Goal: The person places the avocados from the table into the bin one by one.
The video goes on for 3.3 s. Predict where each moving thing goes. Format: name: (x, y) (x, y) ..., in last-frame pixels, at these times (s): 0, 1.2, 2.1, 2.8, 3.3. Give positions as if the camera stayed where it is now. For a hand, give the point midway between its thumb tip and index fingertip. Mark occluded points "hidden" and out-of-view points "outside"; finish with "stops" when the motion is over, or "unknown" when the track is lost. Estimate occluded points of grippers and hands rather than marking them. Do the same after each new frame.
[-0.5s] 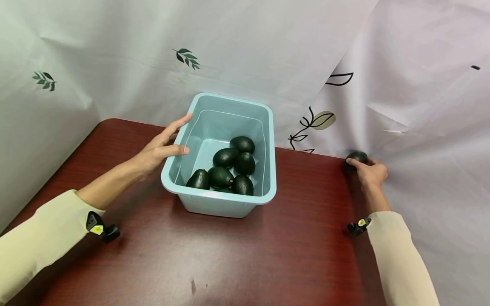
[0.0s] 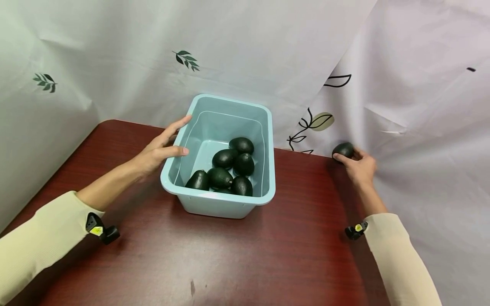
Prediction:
dark green avocado: (344, 152) (306, 137) (287, 124) (270, 125) (259, 134)
right hand: (344, 149) (306, 135) (288, 121) (269, 123) (256, 135)

